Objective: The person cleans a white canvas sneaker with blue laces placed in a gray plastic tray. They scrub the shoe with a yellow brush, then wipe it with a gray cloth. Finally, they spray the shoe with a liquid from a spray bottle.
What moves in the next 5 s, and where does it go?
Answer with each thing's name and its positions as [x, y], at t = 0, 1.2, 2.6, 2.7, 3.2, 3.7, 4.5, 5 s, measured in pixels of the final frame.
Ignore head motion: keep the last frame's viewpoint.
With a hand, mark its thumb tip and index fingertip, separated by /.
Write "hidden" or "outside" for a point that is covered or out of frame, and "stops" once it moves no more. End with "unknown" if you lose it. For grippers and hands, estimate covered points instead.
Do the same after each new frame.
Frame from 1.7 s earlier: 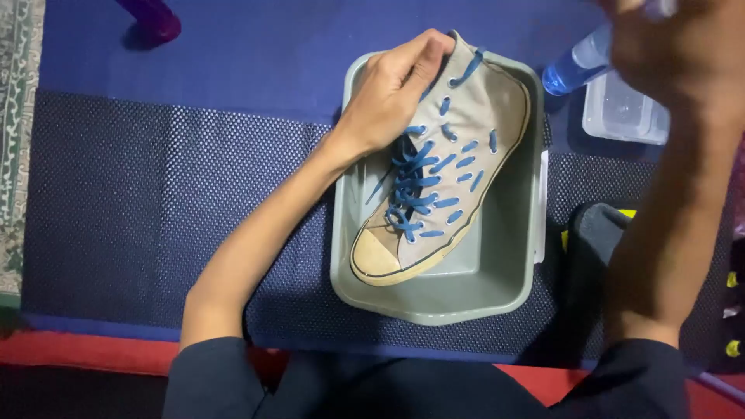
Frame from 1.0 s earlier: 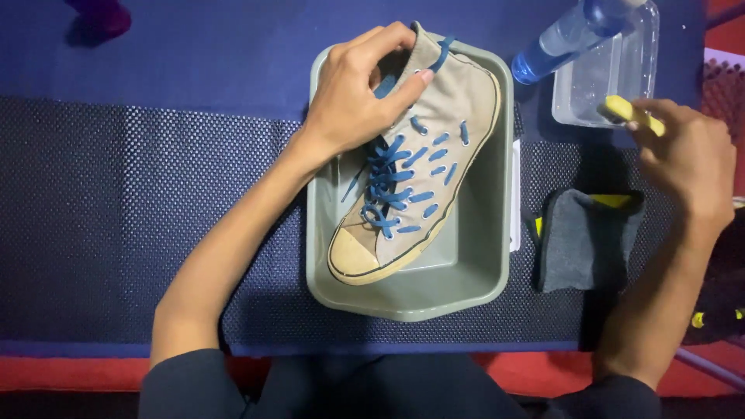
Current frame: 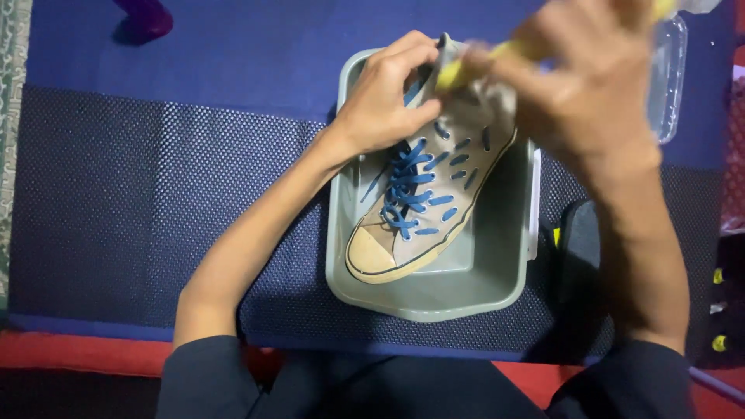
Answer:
yellow brush: [547, 43] [533, 55] [583, 61] [546, 91] [536, 83] [562, 70] [547, 95] [560, 86]
left hand: [436, 99]/[435, 80] [436, 98]/[440, 78] [459, 73]/[436, 76] [454, 66]/[437, 77] [444, 64]/[433, 76] stops
right hand: [468, 49]/[471, 58] [474, 48]/[489, 58] [551, 66]/[528, 56] [509, 86]/[491, 84] [497, 62]/[491, 73] [526, 57]/[496, 63] [526, 78]/[506, 88] [535, 82]/[519, 86]

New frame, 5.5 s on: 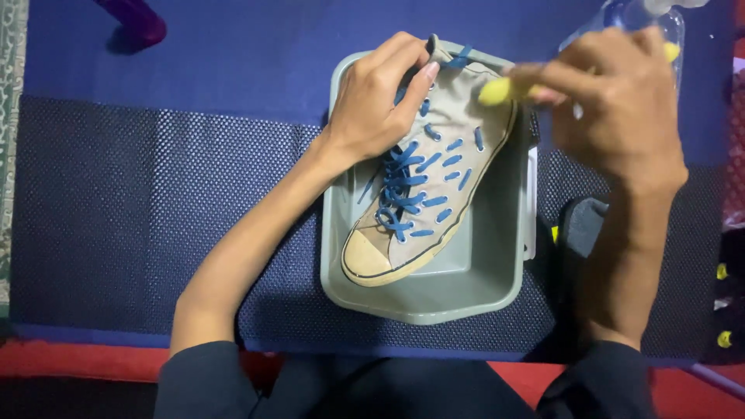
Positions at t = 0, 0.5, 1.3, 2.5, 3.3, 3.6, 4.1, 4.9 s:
yellow brush: [573, 73] [581, 67] [562, 106] [502, 102] [516, 102] [540, 92] [532, 89] [510, 108]
right hand: [532, 78]/[504, 74] [545, 85]/[514, 79] [538, 104]/[514, 93] [480, 108]/[465, 104] [496, 102]/[479, 96] [510, 109]/[487, 94] [495, 108]/[473, 97] [467, 119]/[439, 124]

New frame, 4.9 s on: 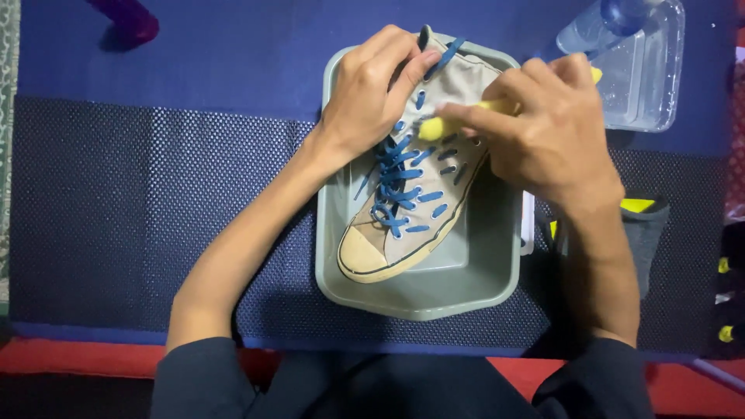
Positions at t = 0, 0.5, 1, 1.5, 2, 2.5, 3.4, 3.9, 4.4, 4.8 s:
yellow brush: [506, 104] [522, 109] [488, 119] [463, 129] [457, 133] [471, 140] [545, 106] [537, 117] [517, 120] [491, 136]
right hand: [463, 115]/[434, 120] [482, 130]/[456, 116] [468, 135]/[434, 127] [431, 142]/[412, 135] [427, 145]/[408, 127] [469, 146]/[429, 131] [511, 119]/[485, 113] [501, 136]/[475, 126] [489, 144]/[464, 136] [483, 146]/[447, 147]

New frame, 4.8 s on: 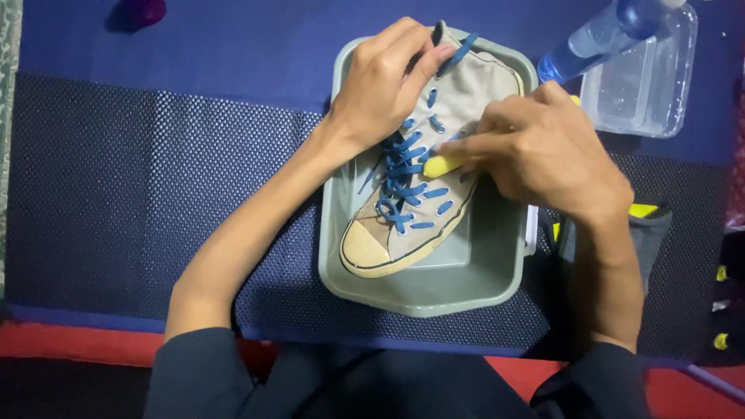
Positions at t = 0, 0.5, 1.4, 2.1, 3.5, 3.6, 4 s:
yellow brush: [501, 135] [490, 134] [499, 126] [504, 140] [480, 154] [517, 134] [493, 151]
right hand: [492, 145]/[455, 144] [472, 143]/[442, 137] [474, 149]/[439, 139] [478, 159]/[450, 146] [462, 168]/[430, 160] [512, 161]/[468, 147] [476, 167]/[449, 152]

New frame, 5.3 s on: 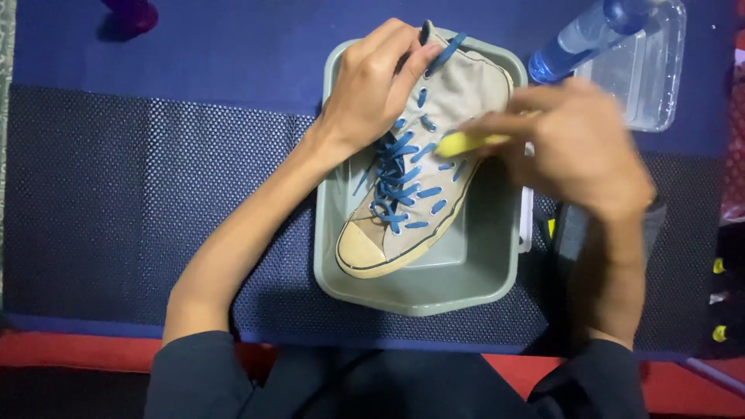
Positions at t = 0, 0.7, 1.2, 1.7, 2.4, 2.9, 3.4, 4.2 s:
yellow brush: [517, 125] [573, 110] [567, 100] [552, 124] [559, 120] [531, 134] [516, 145] [478, 158]
right hand: [495, 139]/[468, 129] [543, 112]/[517, 109] [531, 114]/[510, 106] [532, 141]/[500, 130] [532, 134]/[495, 134] [503, 157]/[473, 147] [501, 159]/[460, 161] [481, 172]/[433, 175]

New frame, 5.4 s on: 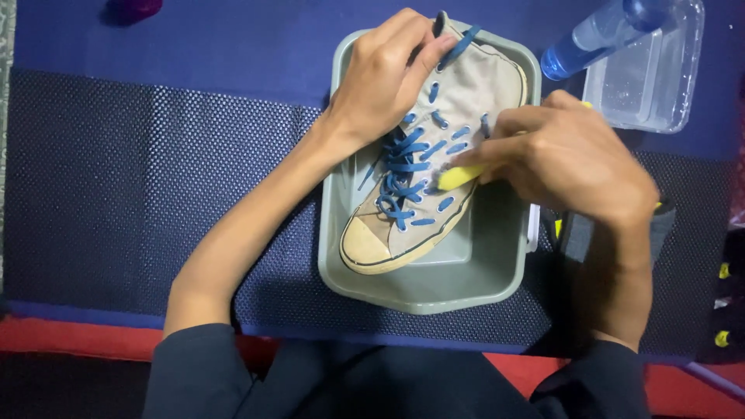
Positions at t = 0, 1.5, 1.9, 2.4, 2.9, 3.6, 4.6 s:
yellow brush: [512, 144] [477, 166] [503, 147] [515, 145] [530, 148] [491, 168] [486, 168]
right hand: [506, 171]/[446, 163] [465, 181]/[424, 179] [481, 177]/[439, 166] [500, 167]/[457, 158] [511, 171]/[481, 158] [483, 185]/[441, 184] [478, 185]/[431, 185]

